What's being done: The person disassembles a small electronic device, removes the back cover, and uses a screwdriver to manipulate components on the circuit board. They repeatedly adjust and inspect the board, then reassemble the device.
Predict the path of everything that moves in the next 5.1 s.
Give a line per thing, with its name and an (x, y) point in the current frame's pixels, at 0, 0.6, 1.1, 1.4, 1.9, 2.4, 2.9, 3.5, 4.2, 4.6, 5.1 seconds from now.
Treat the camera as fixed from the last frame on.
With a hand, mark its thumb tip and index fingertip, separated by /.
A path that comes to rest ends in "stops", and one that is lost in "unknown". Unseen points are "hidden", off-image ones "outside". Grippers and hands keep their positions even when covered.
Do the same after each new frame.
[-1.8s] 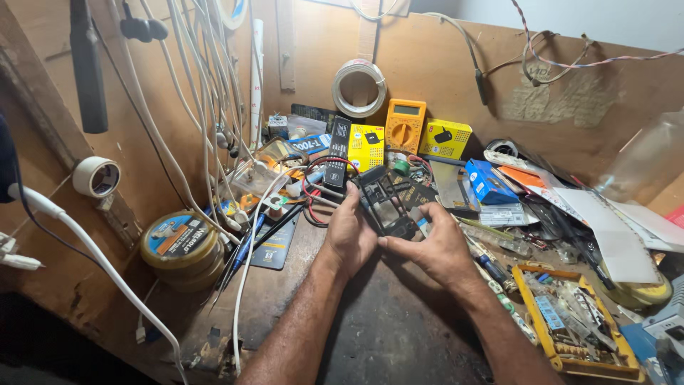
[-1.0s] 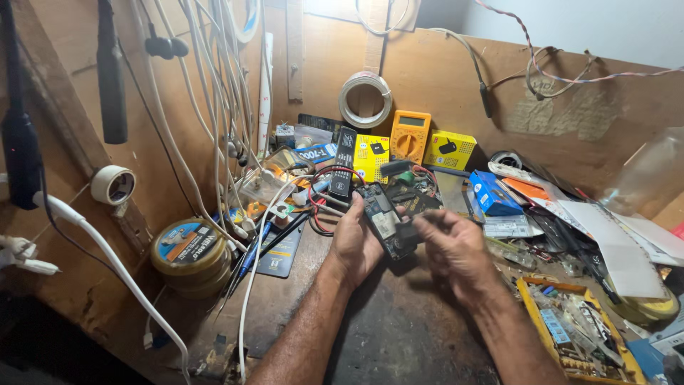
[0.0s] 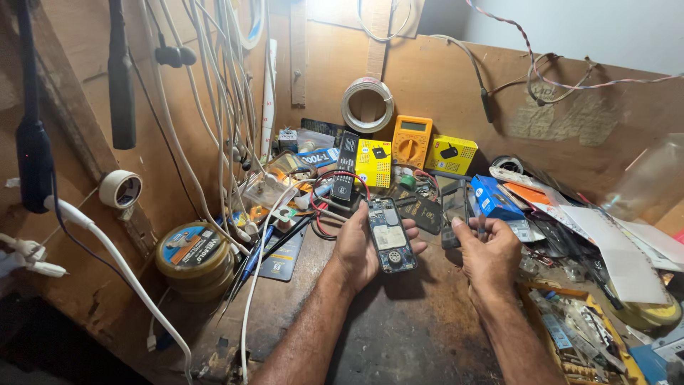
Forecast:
black phone back frame: (455, 214) (447, 225) (444, 211) stops
black phone front housing with white keypad: (391, 242) (391, 243) (390, 242) (390, 241) (393, 241) (397, 242) (398, 243) (403, 245) (402, 246) (403, 241) (405, 238)
flat metal pry tool with blue and yellow label: (482, 226) (487, 227) (470, 223) (465, 216) (415, 216) (415, 222) (414, 220) hidden hidden hidden hidden
left hand: (361, 201)/(399, 209) (361, 202)/(399, 209) (362, 200)/(398, 207) (362, 199)/(397, 202) (366, 202)/(383, 189) (368, 205)/(382, 190) (369, 206)/(383, 192) (374, 208)/(393, 203) (382, 200)/(397, 203) (401, 213)/(394, 198) (394, 211)/(397, 206)
right hand: (456, 222)/(469, 222) (461, 221)/(471, 221) (454, 209)/(444, 217) (455, 209)/(430, 224) (418, 231)/(420, 214) (415, 233)/(415, 220) (415, 236)/(415, 220) (421, 232)/(422, 221) (417, 234)/(414, 224) (413, 233)/(412, 223) (417, 226)/(422, 238)

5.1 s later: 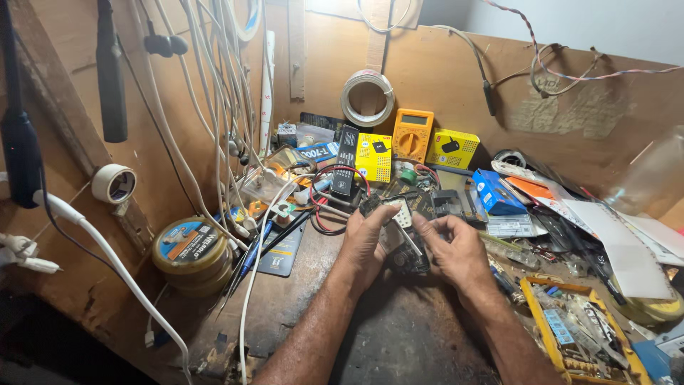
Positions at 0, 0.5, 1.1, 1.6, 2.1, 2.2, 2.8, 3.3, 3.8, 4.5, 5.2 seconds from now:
phone circuit board with screen: (391, 232) (393, 235) (395, 235) (394, 231) (379, 224) (380, 224) (384, 222) (398, 216) (403, 216) (402, 216) (396, 214)
black phone front housing with white keypad: (406, 233) (409, 233) (411, 230) (421, 227) (443, 217) (453, 215) (481, 213) stops
flat metal pry tool with blue and yellow label: hidden hidden hidden hidden (483, 225) (494, 219) hidden hidden (463, 225) hidden hidden
left hand: (395, 206)/(398, 200) (400, 210)/(399, 200) (397, 209)/(393, 200) (387, 201)/(393, 201) (381, 198)/(378, 197) (383, 198)/(381, 198) (383, 198)/(376, 193) (375, 189)/(392, 199) (394, 226)/(398, 208) (393, 234)/(399, 208) (395, 229)/(396, 200)
right hand: (418, 221)/(424, 233) (413, 234)/(418, 230) (419, 230)/(426, 228) (432, 227)/(438, 226) (457, 215)/(464, 215) (468, 213)/(476, 215) (398, 240)/(407, 226) (433, 228)/(430, 215) (447, 219)/(447, 203) (421, 226)/(437, 202) (385, 266)/(380, 233)

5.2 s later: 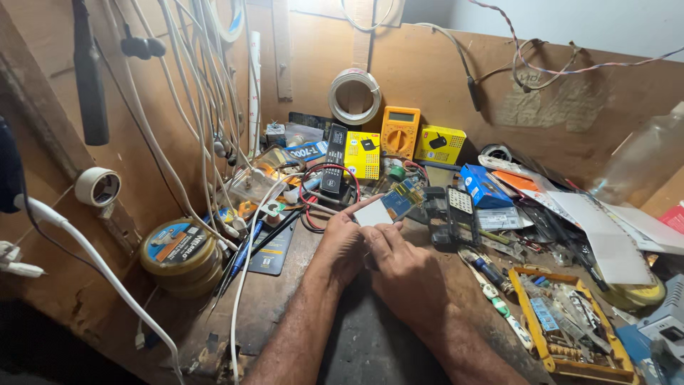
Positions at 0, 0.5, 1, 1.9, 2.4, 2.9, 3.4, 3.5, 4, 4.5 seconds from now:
phone circuit board with screen: (385, 209) (393, 207) (407, 220) (411, 209) (410, 243) (395, 218) (394, 226) (391, 235) (386, 247) (382, 250)
flat metal pry tool with blue and yellow label: hidden (448, 219) (463, 220) (455, 220) (453, 222) (454, 226) (454, 227) (456, 225) (445, 226) (428, 236)
left hand: (384, 224)/(385, 195) (384, 226)/(388, 200) (388, 210)/(403, 209) (409, 217)/(403, 205) (407, 225)/(406, 216) (386, 226)/(377, 201) (400, 246)/(391, 215) (391, 253)/(381, 221) (382, 264)/(375, 223) (386, 262)/(377, 221)
right hand: (375, 260)/(368, 228) (432, 201)/(436, 192) (431, 206)/(439, 199) (429, 200)/(423, 211) (425, 208)/(421, 206) (424, 216)/(426, 207) (423, 215)/(424, 209) (420, 209)/(431, 208) (427, 218)/(427, 200) (405, 223)/(417, 201)

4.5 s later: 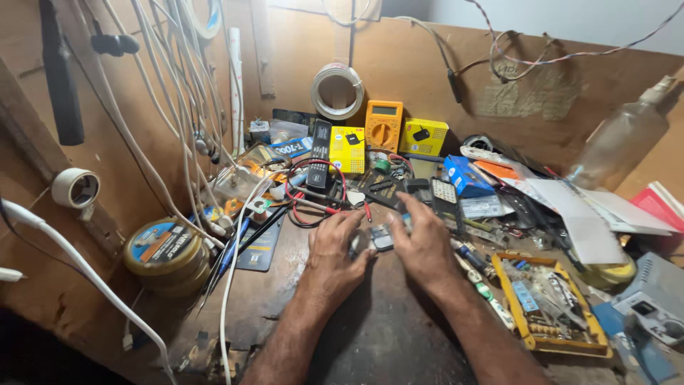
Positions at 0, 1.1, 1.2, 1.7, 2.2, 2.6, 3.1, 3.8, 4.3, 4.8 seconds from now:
flat metal pry tool with blue and yellow label: (407, 221) (405, 251) stops
white and green toothbrush: (483, 290) (483, 290) (483, 290) (466, 271) (425, 240) (430, 234) (400, 241) (374, 241) (368, 249) (378, 241)
left hand: (373, 252)/(363, 212) (377, 257)/(369, 221) (377, 258)/(368, 222) (372, 253)/(367, 220) (368, 255)/(367, 217) (370, 253)/(364, 214) (367, 256)/(360, 209) (367, 257)/(322, 188) (368, 255)/(326, 189) (370, 254)/(328, 189)
right hand: (390, 214)/(401, 192) (499, 207)/(504, 206) (487, 221)/(494, 220) (466, 273)/(483, 274) (422, 244)/(433, 237) (426, 243)/(441, 243) (408, 242)/(406, 228) (382, 251)/(374, 234) (380, 257)/(372, 236) (388, 251)/(380, 228)

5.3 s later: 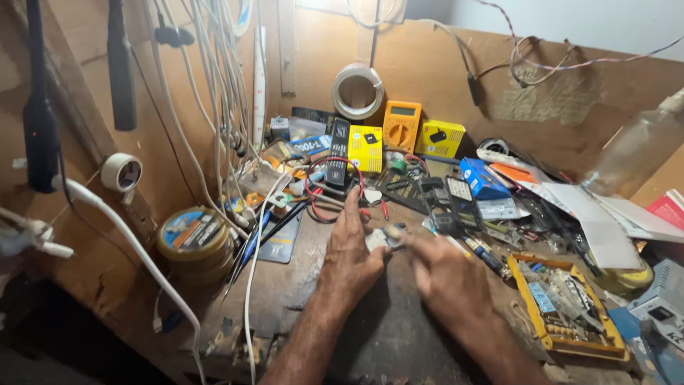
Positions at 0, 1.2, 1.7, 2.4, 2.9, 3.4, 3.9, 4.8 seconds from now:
white and green toothbrush: (404, 240) (442, 247) (443, 244) (417, 238) (429, 233) (432, 234) (429, 234) (414, 252)
left hand: (385, 246)/(353, 185) (384, 250)/(358, 191) (384, 249)/(364, 194) (388, 251)/(365, 197) (388, 250)/(367, 195) (383, 253)/(369, 196) (383, 252)/(367, 200) (386, 252)/(370, 205)
right hand: (411, 255)/(403, 235) (437, 256)/(436, 239) (441, 248)/(442, 231) (423, 243)/(415, 228) (429, 242)/(423, 220) (429, 239)/(429, 221) (426, 244)/(423, 226) (421, 263)/(417, 244)

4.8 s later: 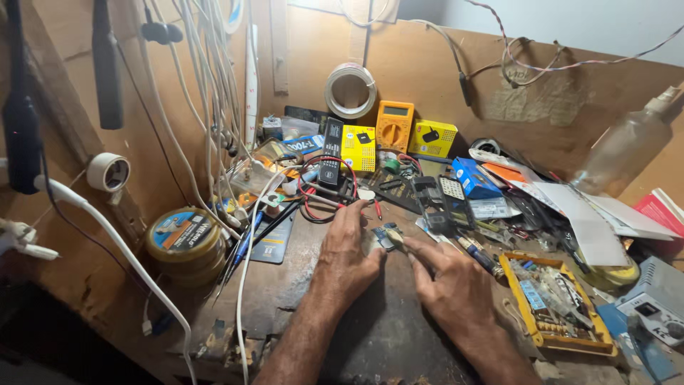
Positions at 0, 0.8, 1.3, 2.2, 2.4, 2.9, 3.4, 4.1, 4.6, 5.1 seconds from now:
phone circuit board with screen: (378, 240) (382, 239) (382, 247) (397, 241) (400, 247) (400, 247) (397, 250) (401, 244) (398, 248) (398, 249)
white and green toothbrush: (408, 248) (439, 250) (446, 249) (447, 244) (447, 243) (422, 229) (411, 225) (432, 219) (413, 222) (418, 225)
left hand: (380, 248)/(364, 201) (381, 250)/(366, 204) (383, 258)/(366, 240) (392, 237)/(393, 226) (395, 243)/(394, 228) (395, 245)/(391, 227) (394, 245)/(396, 225) (396, 243)/(394, 217) (397, 242)/(395, 216) (396, 243)/(387, 219)
right hand: (415, 259)/(410, 240) (436, 255)/(438, 237) (442, 250)/(446, 241) (444, 248)/(451, 239) (444, 246)/(449, 234) (423, 237)/(422, 215) (414, 230)/(414, 213) (433, 233)/(436, 214) (417, 233)/(415, 211) (416, 235)/(414, 210)

